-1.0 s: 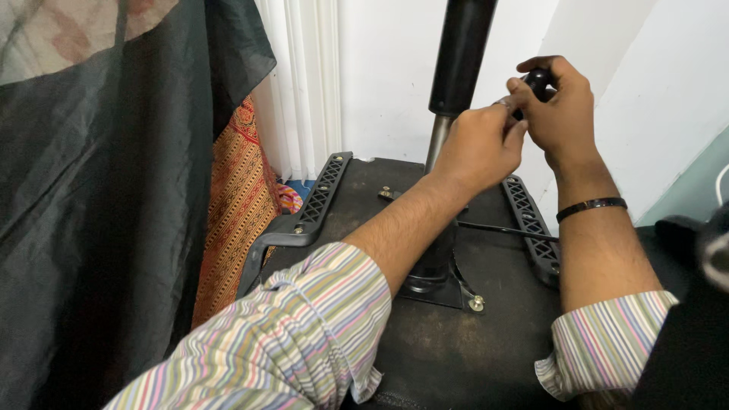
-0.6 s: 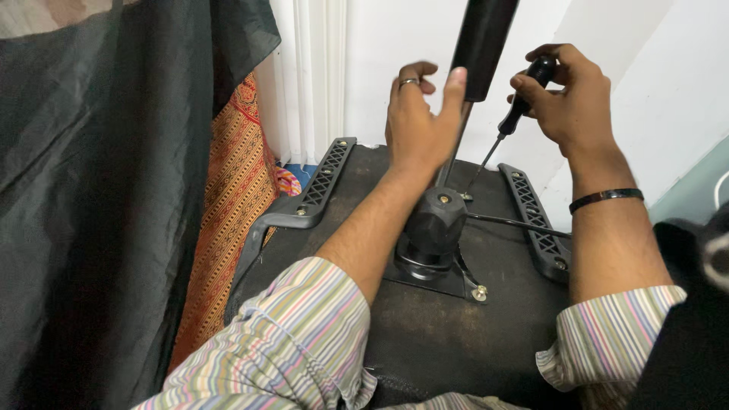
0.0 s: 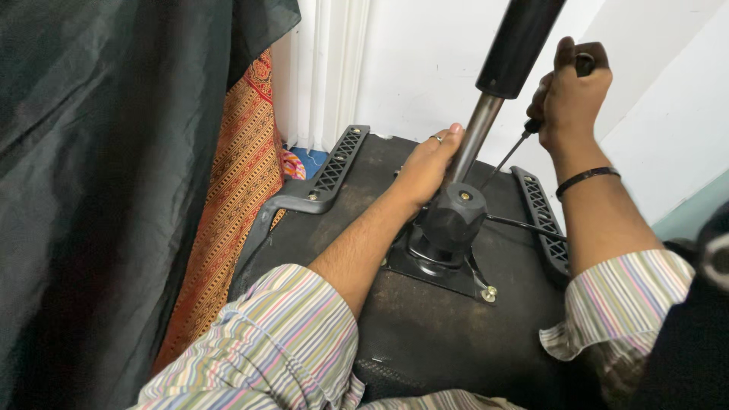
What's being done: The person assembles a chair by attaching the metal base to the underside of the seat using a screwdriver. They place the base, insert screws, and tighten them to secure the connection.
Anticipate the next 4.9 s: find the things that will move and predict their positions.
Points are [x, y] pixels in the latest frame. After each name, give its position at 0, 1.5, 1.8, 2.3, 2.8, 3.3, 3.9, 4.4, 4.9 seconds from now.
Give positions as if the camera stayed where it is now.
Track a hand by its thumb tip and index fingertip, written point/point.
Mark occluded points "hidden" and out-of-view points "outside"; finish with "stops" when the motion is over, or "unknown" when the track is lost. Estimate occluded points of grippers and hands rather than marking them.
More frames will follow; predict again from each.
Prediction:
black-handled screwdriver: [533, 125] [523, 125] [514, 130] [479, 93] [460, 83] [451, 82] [450, 84] [446, 82] [445, 81]
left hand: [454, 127]/[471, 143] [451, 128]/[468, 144] [422, 124]/[439, 142] [389, 145]/[391, 141] [395, 160]/[402, 152] [398, 162]/[405, 152] [396, 165]/[407, 153] [398, 164]/[407, 152] [403, 169]/[408, 153]
right hand: [561, 41]/[562, 61] [573, 46]/[546, 73] [547, 63]/[542, 73] [544, 10]/[549, 1] [493, 29]/[502, 12] [469, 34]/[491, 2] [458, 33]/[484, 4] [463, 36]/[483, 5] [463, 41]/[477, 2]

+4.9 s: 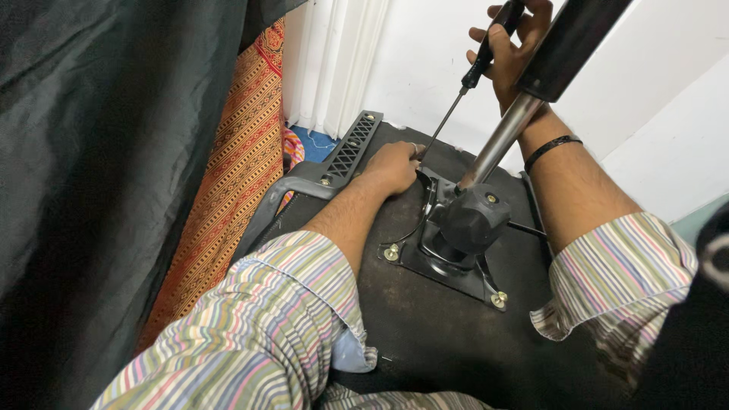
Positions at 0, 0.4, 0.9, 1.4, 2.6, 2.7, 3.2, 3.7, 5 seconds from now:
left hand: [415, 164]/[422, 148] [417, 162]/[421, 147] [419, 164]/[418, 150] [443, 136]/[424, 122] [481, 67]/[474, 60] [477, 81]/[463, 73] [474, 75]/[465, 62] [484, 82]/[479, 72] [482, 86]/[467, 75]
right hand: [496, 37]/outside [500, 21]/outside [498, 17]/outside [509, 13]/outside [494, 16]/outside [482, 23]/outside [490, 24]/outside [479, 31]/[507, 15] [496, 22]/[522, 4]

